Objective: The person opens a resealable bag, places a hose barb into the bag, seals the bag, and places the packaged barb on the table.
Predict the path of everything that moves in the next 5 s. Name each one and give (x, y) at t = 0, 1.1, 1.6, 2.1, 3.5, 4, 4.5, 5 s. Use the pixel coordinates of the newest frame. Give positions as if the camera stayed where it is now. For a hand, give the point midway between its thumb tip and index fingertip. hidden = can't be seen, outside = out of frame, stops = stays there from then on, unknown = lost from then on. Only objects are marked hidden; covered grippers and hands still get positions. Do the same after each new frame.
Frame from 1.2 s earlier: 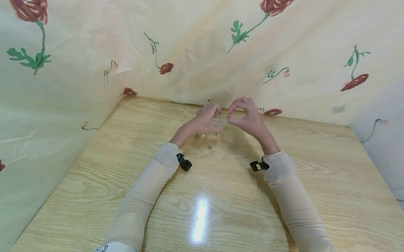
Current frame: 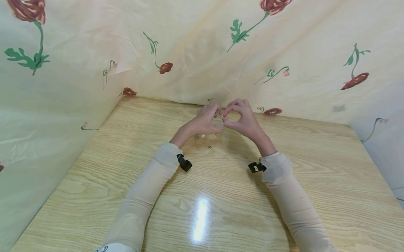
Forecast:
right hand: (231, 118) (229, 120) (229, 120) (230, 120) (232, 129) (228, 136) (225, 144) (220, 148)

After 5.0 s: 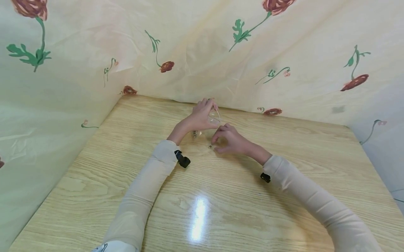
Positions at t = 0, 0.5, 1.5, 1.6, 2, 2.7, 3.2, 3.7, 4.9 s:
small metal hose barb: (210, 147) (210, 147) (211, 148) (211, 148) (213, 148) (217, 146) (218, 145) (220, 142) (226, 135)
right hand: (221, 147) (218, 147) (218, 149) (218, 149) (220, 150) (224, 148) (225, 146) (228, 144) (233, 136)

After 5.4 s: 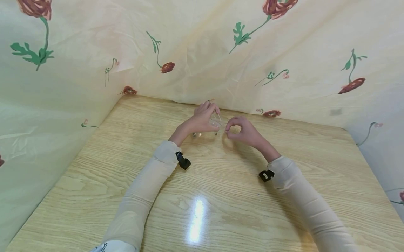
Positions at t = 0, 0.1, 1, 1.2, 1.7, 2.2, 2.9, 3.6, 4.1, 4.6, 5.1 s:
small metal hose barb: (227, 133) (227, 132) (227, 125) (226, 123) (223, 119) (221, 118) hidden hidden hidden hidden hidden
right hand: (234, 132) (234, 131) (233, 124) (233, 122) (231, 119) (228, 118) (226, 119) (225, 119) (226, 114) stops

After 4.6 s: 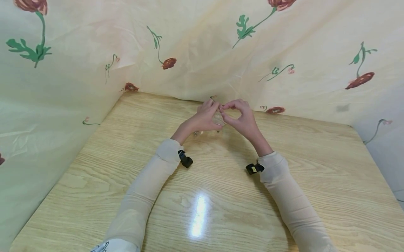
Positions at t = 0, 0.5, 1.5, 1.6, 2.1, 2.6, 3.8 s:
clear resealable plastic bag: (217, 120) (217, 120) (217, 119) (216, 119) (215, 118) (214, 118) (209, 116)
left hand: (228, 120) (228, 120) (227, 119) (227, 119) (225, 117) (224, 117) (219, 116)
right hand: (230, 112) (231, 111) (237, 121) (237, 122) (232, 128) (228, 131) (226, 134)

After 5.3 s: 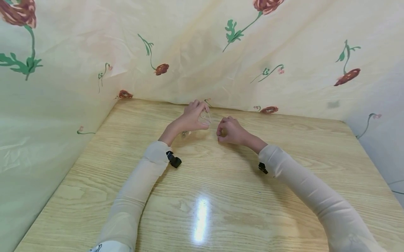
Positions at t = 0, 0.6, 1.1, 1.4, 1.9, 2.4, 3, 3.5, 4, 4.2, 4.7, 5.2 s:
small metal hose barb: (218, 137) (221, 133) (223, 125) (223, 121) (222, 117) (221, 116) (216, 117) (212, 118) hidden hidden hidden hidden
right hand: (225, 138) (229, 134) (230, 124) (229, 121) (229, 117) (228, 116) (224, 117) (220, 118) stops

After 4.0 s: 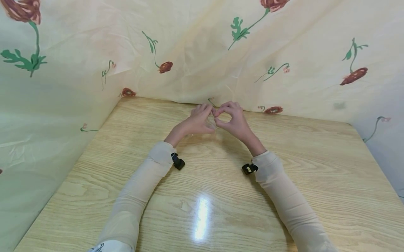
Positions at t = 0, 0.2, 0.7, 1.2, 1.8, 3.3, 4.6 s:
right hand: (222, 118) (222, 118) (222, 117) (223, 116) (228, 112) (226, 124) (217, 126)

